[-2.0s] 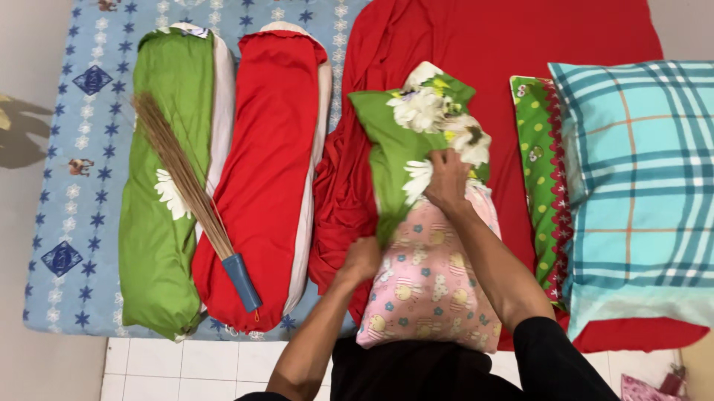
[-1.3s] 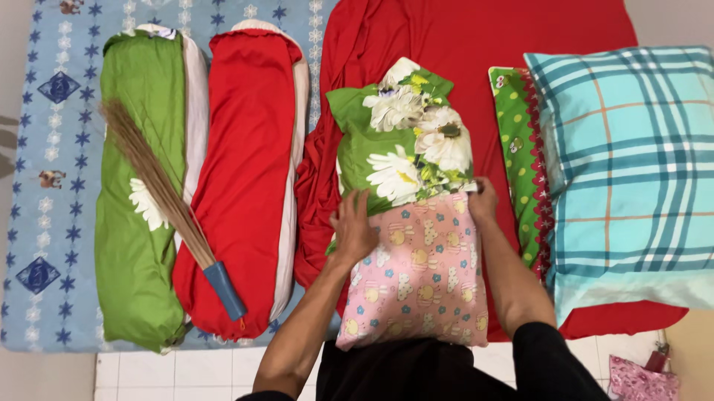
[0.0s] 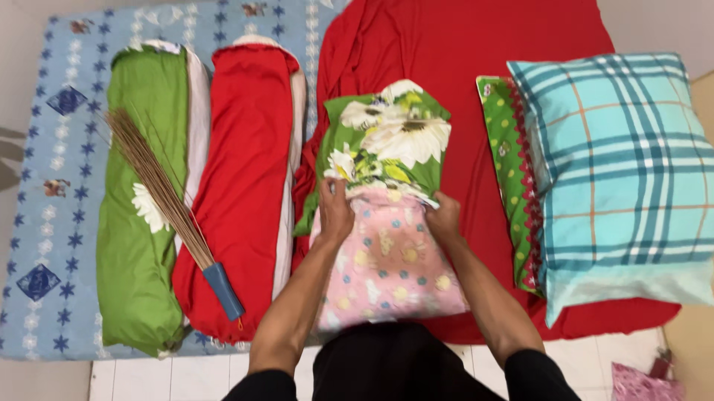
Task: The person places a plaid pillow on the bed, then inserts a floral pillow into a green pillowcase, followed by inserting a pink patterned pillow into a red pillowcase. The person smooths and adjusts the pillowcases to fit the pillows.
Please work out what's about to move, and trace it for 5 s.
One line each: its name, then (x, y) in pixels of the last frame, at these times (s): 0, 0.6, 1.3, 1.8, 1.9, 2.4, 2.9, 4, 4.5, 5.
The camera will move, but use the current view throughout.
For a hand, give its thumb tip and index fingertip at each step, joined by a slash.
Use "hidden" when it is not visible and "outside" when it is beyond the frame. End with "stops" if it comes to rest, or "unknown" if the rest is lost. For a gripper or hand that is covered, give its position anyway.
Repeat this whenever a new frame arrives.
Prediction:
green floral pillowcase: (385, 145) (393, 142) (395, 155) (389, 179) (383, 187) (391, 173) (377, 114) (450, 139) (454, 146) (423, 161)
pink patterned pillow: (388, 254) (391, 255) (388, 266) (384, 289) (384, 296) (390, 276) (367, 242) (407, 242) (407, 247) (387, 268)
left hand: (345, 196)/(346, 176) (381, 194)/(378, 177) (328, 224)/(327, 210) (329, 234)/(323, 222) (320, 250)/(313, 236) (357, 235)/(352, 213) (353, 172)/(340, 136) (380, 165)/(387, 162) (393, 167)/(396, 153) (342, 201)/(339, 183)
right hand: (426, 198)/(428, 195) (429, 202)/(440, 205) (432, 237)/(440, 236) (425, 254)/(432, 258) (430, 258)/(435, 262) (444, 233)/(439, 234) (429, 192)/(416, 191) (456, 217)/(470, 205) (449, 227)/(449, 222) (417, 244)/(409, 229)

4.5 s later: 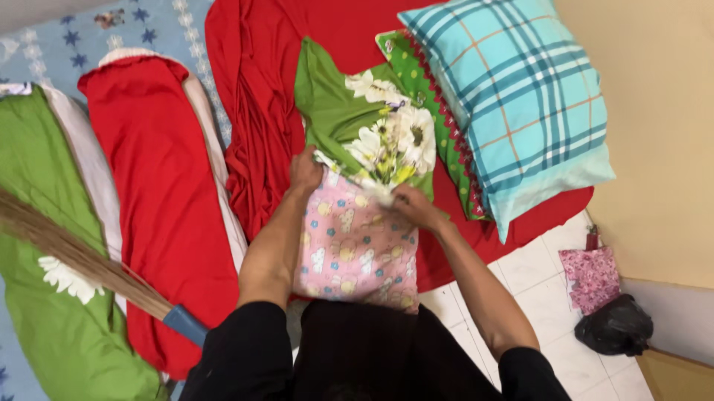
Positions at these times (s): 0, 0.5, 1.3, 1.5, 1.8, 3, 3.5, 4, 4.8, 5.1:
green floral pillowcase: (370, 128) (347, 151) (359, 156) (361, 175) (352, 169) (348, 161) (351, 172) (353, 173) (350, 175) (343, 185)
pink patterned pillow: (359, 236) (348, 262) (348, 262) (361, 280) (353, 277) (354, 271) (356, 277) (357, 278) (349, 275) (351, 286)
left hand: (321, 165)/(319, 150) (282, 214)/(273, 197) (300, 222)/(303, 218) (329, 267)/(320, 264) (318, 217)/(306, 211) (360, 195)/(364, 193) (357, 216)/(353, 216) (345, 202)/(350, 202) (293, 206)/(293, 207) (287, 246)/(285, 249)
right hand: (390, 204)/(390, 200) (367, 229)/(355, 218) (416, 232)/(413, 233) (417, 220)/(419, 221) (409, 202)/(416, 209) (402, 187)/(409, 170) (398, 182)/(396, 178) (400, 186)/(409, 173) (392, 205)/(404, 186) (406, 206)/(405, 205)

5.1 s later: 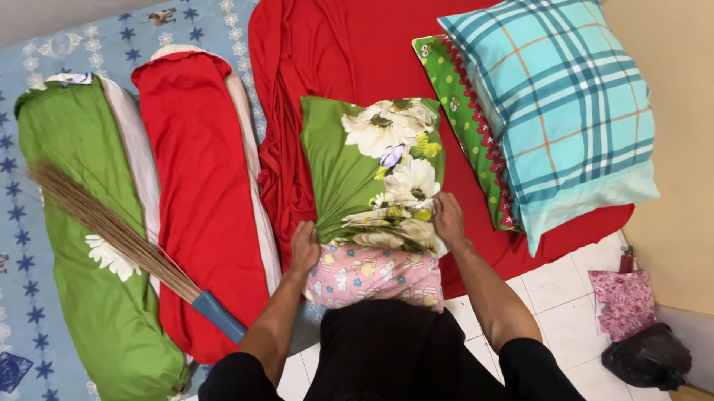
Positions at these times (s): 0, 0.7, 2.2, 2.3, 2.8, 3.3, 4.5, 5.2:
green floral pillowcase: (374, 173) (378, 166) (372, 164) (372, 162) (378, 158) (379, 164) (370, 174) (375, 100)
pink patterned pillow: (374, 273) (373, 266) (385, 267) (386, 265) (386, 259) (387, 263) (373, 269) (376, 218)
left hand: (314, 228)/(312, 231) (329, 193)/(328, 197) (409, 172)/(413, 144) (407, 173)/(409, 146) (390, 155)/(388, 157) (378, 167)/(378, 169) (312, 198)/(312, 203) (308, 131)/(298, 116)
right hand: (436, 198)/(434, 197) (415, 194)/(420, 184) (401, 211)/(404, 199) (404, 209)/(405, 197) (412, 150)/(419, 130) (418, 164)/(415, 163) (425, 208)/(430, 205) (428, 155)/(442, 139)

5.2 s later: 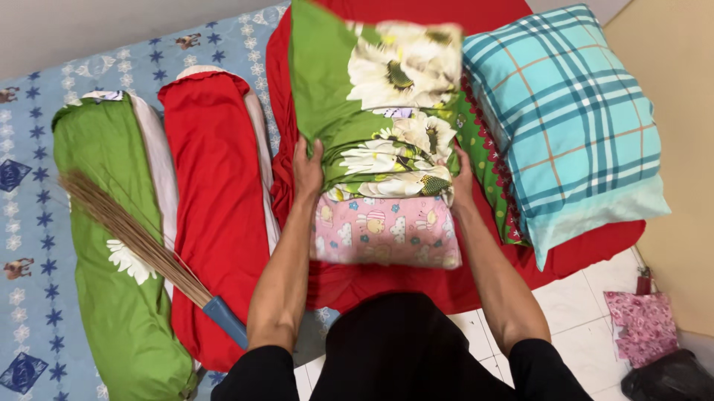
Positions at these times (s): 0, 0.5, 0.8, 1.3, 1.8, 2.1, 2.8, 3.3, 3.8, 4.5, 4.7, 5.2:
green floral pillowcase: (382, 111) (385, 137) (381, 144) (384, 157) (383, 159) (385, 159) (390, 156) (365, 165) (343, 180) (363, 190) (363, 180) (379, 188)
pink patterned pillow: (385, 226) (390, 226) (384, 235) (378, 253) (386, 258) (393, 260) (384, 263) (360, 265) (350, 284) (367, 287) (352, 274) (367, 277)
left hand: (317, 142)/(308, 129) (345, 190)/(337, 178) (342, 206)/(344, 199) (338, 222)/(333, 219) (378, 245)/(378, 246) (357, 245)/(361, 226) (372, 219)/(366, 217) (328, 232)/(326, 231) (321, 259)/(318, 236) (346, 279)/(345, 253) (395, 278)/(393, 246) (400, 269)/(411, 252)
right hand: (436, 163)/(449, 147) (436, 185)/(445, 169) (394, 202)/(397, 183) (390, 219)/(397, 221) (336, 162)/(361, 137) (369, 158)/(375, 154) (385, 130)/(396, 133) (368, 125)/(376, 129) (379, 253)/(380, 236) (432, 195)/(431, 200) (426, 179)/(425, 191) (411, 162)/(412, 164)

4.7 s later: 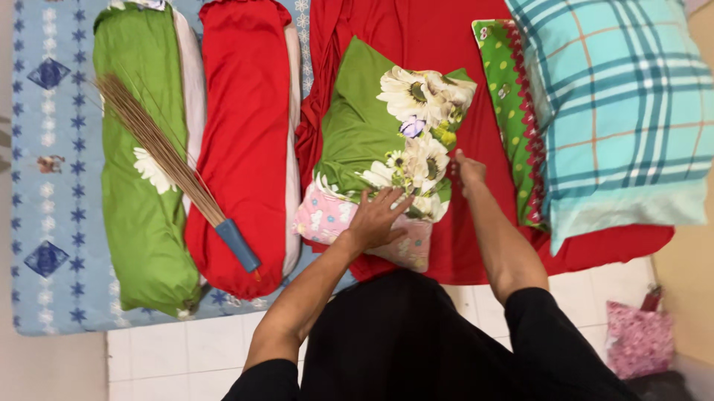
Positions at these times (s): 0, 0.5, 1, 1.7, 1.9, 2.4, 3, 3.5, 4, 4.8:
green floral pillowcase: (393, 136) (407, 147) (440, 116) (417, 110) (417, 102) (395, 74) (370, 66) (371, 62) (385, 93) (389, 112)
pink patterned pillow: (363, 226) (376, 232) (418, 219) (397, 201) (396, 206) (367, 182) (346, 169) (381, 163) (403, 188) (396, 209)
left hand: (404, 233)/(409, 200) (410, 227)/(425, 212) (371, 198)/(379, 184) (386, 165)/(388, 157) (408, 180)/(389, 164) (350, 160)/(350, 146) (330, 168)/(313, 130) (336, 169)/(337, 156) (364, 172)/(359, 153) (333, 196)/(335, 187)
right hand: (456, 152)/(452, 164) (445, 131)/(445, 135) (471, 64)/(476, 72) (451, 103)/(456, 110) (423, 103)/(454, 87) (420, 78)/(429, 65) (385, 132)/(393, 128) (418, 84)/(419, 83) (411, 160)/(417, 151) (428, 207)/(435, 177)

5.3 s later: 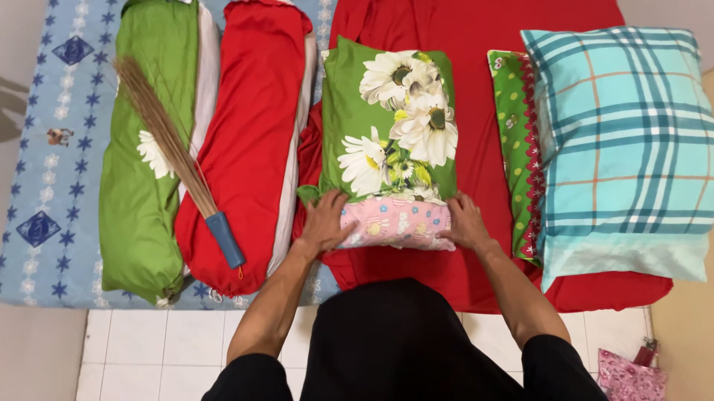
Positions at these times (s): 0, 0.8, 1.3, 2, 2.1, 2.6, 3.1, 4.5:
green floral pillowcase: (388, 125) (396, 102) (404, 133) (410, 99) (409, 100) (411, 104) (418, 111) (401, 157)
pink patterned pillow: (395, 222) (404, 164) (393, 234) (404, 163) (403, 162) (394, 183) (354, 200) (334, 229)
left hand: (354, 222)/(343, 194) (347, 132)/(333, 142) (349, 248)/(344, 212) (354, 139)/(340, 132) (358, 130)/(343, 123) (357, 152)/(356, 136) (441, 204)/(444, 196) (340, 200)/(336, 191)
right hand: (435, 232)/(447, 198) (475, 140)/(485, 156) (441, 232)/(448, 227) (464, 175)/(467, 182) (469, 170)/(471, 178) (430, 207)/(439, 195) (396, 202)/(392, 191) (373, 212)/(366, 209)

